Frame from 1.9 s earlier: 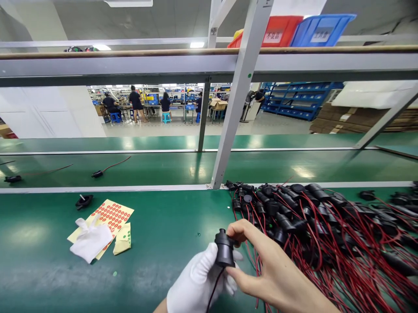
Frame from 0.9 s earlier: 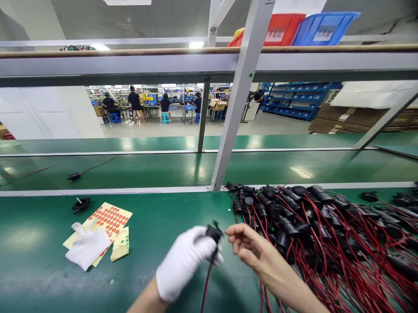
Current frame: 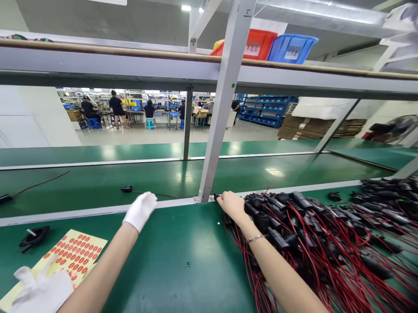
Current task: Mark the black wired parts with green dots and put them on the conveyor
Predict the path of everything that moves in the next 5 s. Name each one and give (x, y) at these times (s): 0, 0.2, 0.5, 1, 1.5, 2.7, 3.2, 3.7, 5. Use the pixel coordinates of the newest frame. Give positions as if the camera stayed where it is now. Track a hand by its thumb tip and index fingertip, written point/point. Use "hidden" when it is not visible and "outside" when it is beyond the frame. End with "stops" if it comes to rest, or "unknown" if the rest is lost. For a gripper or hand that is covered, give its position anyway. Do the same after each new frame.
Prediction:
black wired pump: (218, 198) (231, 221) (213, 286) outside outside outside (130, 307) hidden hidden
black wired pump: hidden hidden hidden hidden hidden hidden (227, 217) (225, 215) outside
left hand: (150, 187)/(155, 187) (188, 232)/(192, 230) (214, 292)/(221, 261) outside/(219, 294) outside outside/(229, 300) unknown
right hand: (216, 195)/(218, 192) (223, 201)/(224, 208) (230, 294)/(225, 308) outside outside/(234, 310) outside/(222, 299) (231, 213)/(234, 216) (220, 216)/(225, 219) outside

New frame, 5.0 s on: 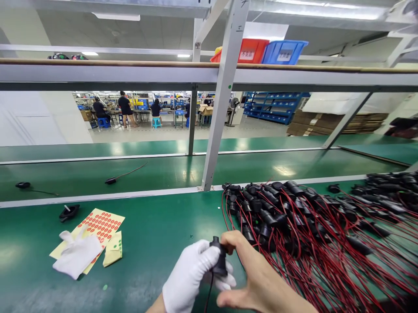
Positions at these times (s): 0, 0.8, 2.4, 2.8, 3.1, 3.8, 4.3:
black wired pump: (218, 257) (222, 252) (121, 182) stops
black wired pump: hidden hidden (233, 191) (219, 226) (208, 240) (219, 259) (219, 246)
left hand: (222, 249)/(226, 261) (234, 275)/(224, 243) (177, 176)/(182, 179) (216, 229)/(231, 229) (207, 247)/(222, 237) (223, 273)/(221, 258) (212, 236)/(230, 255)
right hand: (219, 281)/(221, 254) (239, 283)/(233, 242) (231, 191)/(234, 194) (223, 246)/(222, 254) (221, 253)/(218, 261) (224, 268)/(218, 253) (224, 249)/(221, 242)

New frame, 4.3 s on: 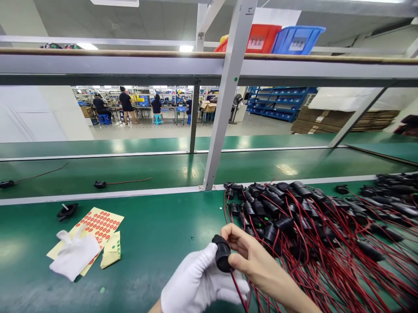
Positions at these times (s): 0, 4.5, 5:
black wired pump: (222, 253) (71, 186) (71, 186)

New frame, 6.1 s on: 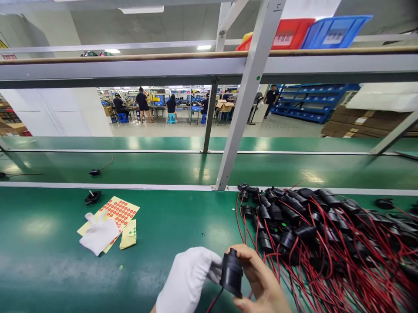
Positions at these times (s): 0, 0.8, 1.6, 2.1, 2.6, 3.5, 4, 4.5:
black wired pump: (231, 272) (164, 167) (120, 158) stops
black wired pump: hidden (250, 209) (230, 238) (235, 263) (239, 266) (241, 273) (168, 158) (172, 166)
left hand: (216, 257)/(227, 271) (166, 156)/(167, 158) (233, 243)/(244, 236) (244, 280)/(242, 264) (238, 256)/(245, 278) (253, 290)/(246, 270) (173, 152)/(178, 155) (183, 163)/(187, 165)
right hand: (229, 285)/(230, 258) (252, 214)/(255, 220) (242, 248)/(242, 269) (250, 280)/(247, 269) (243, 282)/(246, 260) (239, 284)/(236, 256) (248, 207)/(250, 214) (241, 192)/(244, 193)

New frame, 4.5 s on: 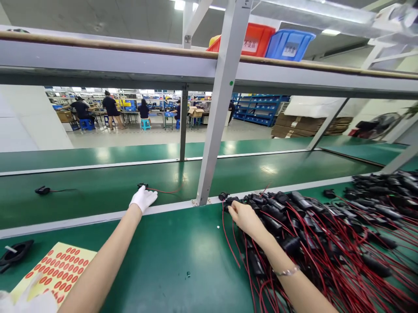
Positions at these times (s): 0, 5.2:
black wired pump: (229, 204) outside
left hand: (156, 182)/(161, 185) outside
right hand: (223, 208)/(226, 209) outside

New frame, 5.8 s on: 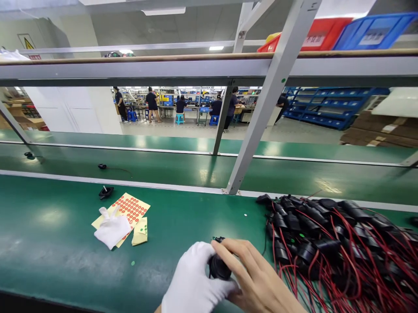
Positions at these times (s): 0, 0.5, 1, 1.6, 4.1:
black wired pump: (220, 265) (187, 151) (169, 164) (157, 157) (157, 157)
black wired pump: (219, 241) (219, 241) (238, 225) (228, 265) (173, 170)
left hand: (228, 286)/(226, 262) (193, 153)/(193, 151) (184, 160)/(185, 162) (245, 284)/(239, 257) (208, 197)/(213, 200)
right hand: (224, 270)/(214, 248) (235, 242)/(236, 235) (237, 229)/(242, 232) (240, 283)/(242, 264) (276, 228)/(281, 226)

